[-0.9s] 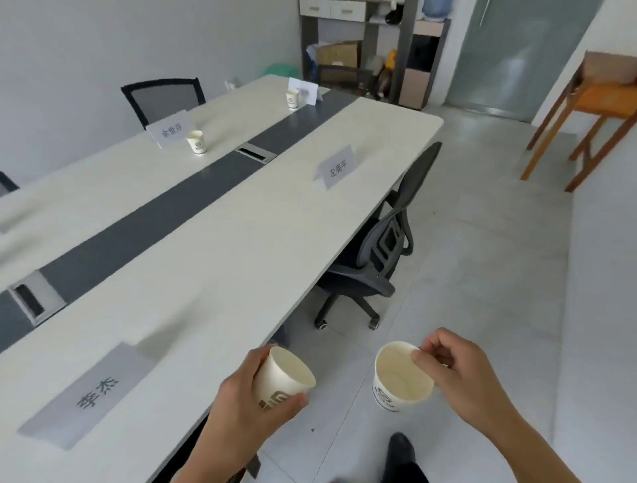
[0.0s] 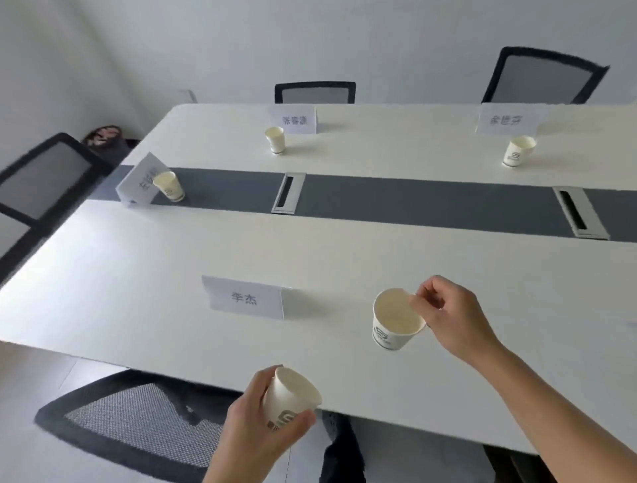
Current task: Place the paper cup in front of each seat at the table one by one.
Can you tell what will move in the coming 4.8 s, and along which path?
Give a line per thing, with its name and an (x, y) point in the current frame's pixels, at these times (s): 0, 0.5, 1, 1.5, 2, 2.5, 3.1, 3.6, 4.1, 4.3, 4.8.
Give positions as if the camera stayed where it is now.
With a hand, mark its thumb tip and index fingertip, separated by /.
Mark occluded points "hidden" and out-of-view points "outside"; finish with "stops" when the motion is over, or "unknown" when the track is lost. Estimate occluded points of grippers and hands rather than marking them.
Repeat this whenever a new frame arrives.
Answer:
white paper cup: (396, 319) (279, 233) (268, 241) stops
white paper cup: (290, 398) (227, 317) (219, 317) (219, 321) (242, 314) (410, 345) outside hidden hidden hidden hidden
folded white name card reading 李杰: (244, 298) (244, 298) (244, 298) (247, 299) (253, 286) stops
left hand: (317, 427)/(294, 378) (246, 325)/(228, 305) (240, 322)/(219, 305) (238, 326)/(219, 310) (263, 324)/(244, 300) (427, 379)/(418, 328) outside unknown
right hand: (410, 300)/(419, 309) (287, 220)/(290, 223) (268, 228)/(277, 230) (258, 296)/(263, 283) (271, 280)/(280, 259) (467, 370)/(468, 369) outside unknown

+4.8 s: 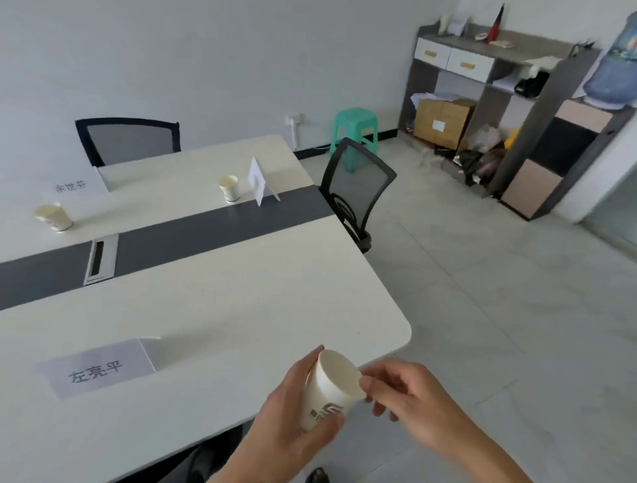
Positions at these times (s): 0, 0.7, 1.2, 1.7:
white paper cup: (331, 388) (283, 278) (171, 267) (132, 290)
left hand: (342, 412)/(328, 344) (285, 289)/(268, 287) (205, 353)/(197, 346) (165, 391)/(164, 393)
right hand: (359, 381)/(356, 388) (282, 263)/(297, 266) (174, 251)/(184, 250) (138, 278)/(142, 277)

